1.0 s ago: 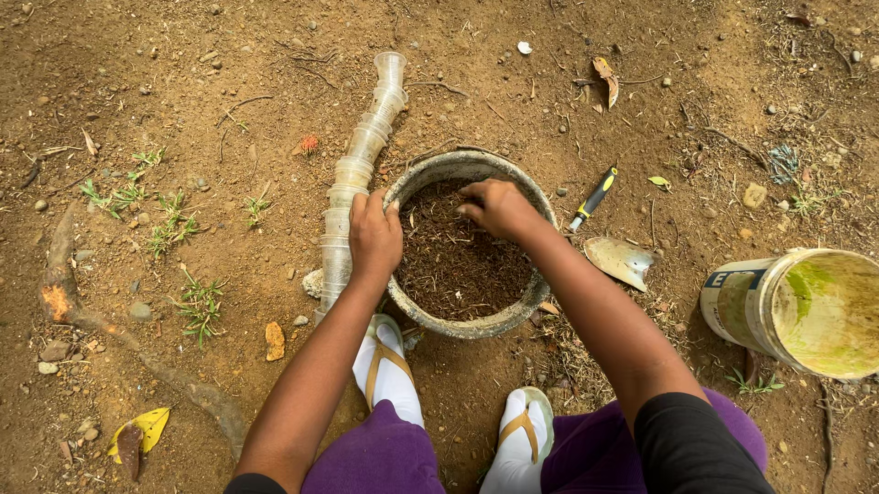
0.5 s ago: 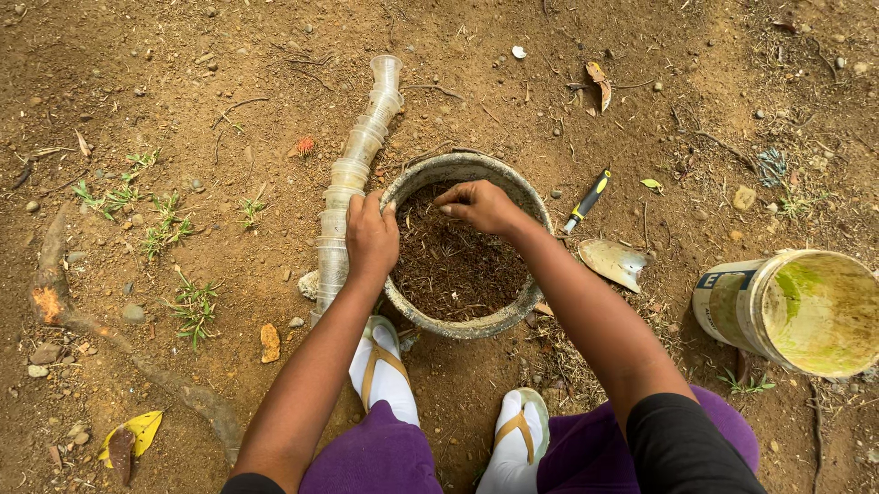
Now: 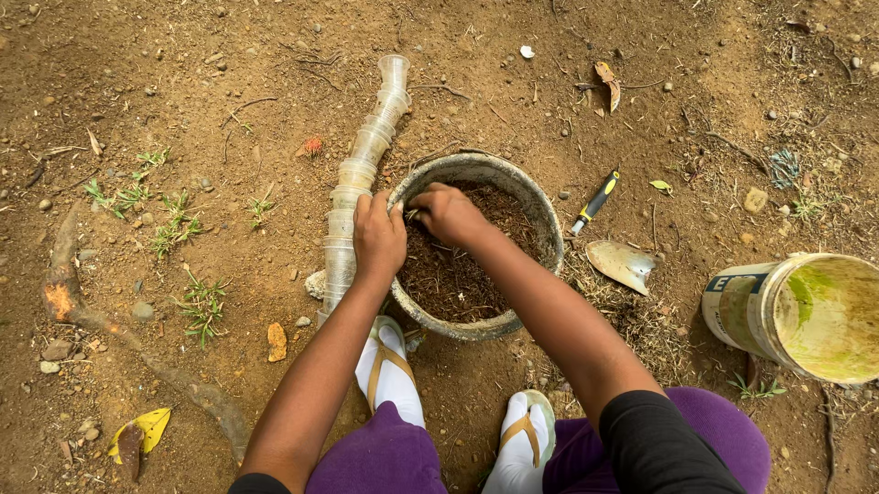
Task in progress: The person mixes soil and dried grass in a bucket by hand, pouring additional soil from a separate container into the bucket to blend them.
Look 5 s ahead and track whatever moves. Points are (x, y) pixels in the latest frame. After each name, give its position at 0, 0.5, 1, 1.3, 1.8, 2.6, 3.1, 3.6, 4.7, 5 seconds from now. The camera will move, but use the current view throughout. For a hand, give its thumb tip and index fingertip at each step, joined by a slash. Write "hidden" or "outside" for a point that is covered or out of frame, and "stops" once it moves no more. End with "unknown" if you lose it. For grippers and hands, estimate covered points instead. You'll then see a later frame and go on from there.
right hand: (418, 225)/(413, 208) (453, 258)/(443, 245) (497, 177)/(522, 151) (459, 285)/(446, 235) (493, 164)/(485, 174) (442, 249)/(433, 227) (434, 206)/(432, 186) (458, 191)/(467, 200) (466, 231)/(468, 207) (473, 233)/(512, 213)

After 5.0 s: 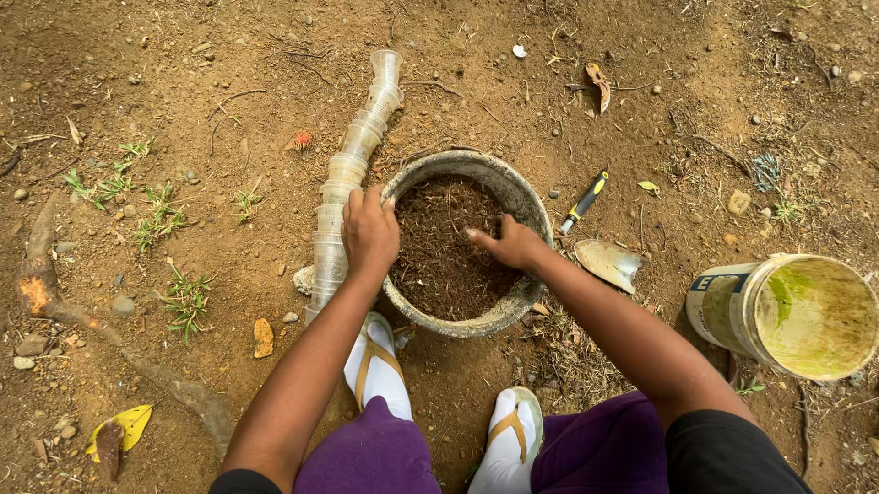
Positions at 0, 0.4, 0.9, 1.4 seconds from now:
left hand: (389, 205)/(380, 190) (390, 204)/(380, 189) (354, 184)/(352, 190) (352, 293)/(295, 252)
right hand: (462, 230)/(501, 211) (446, 280)/(474, 232) (481, 181)/(483, 189) (434, 275)/(458, 192)

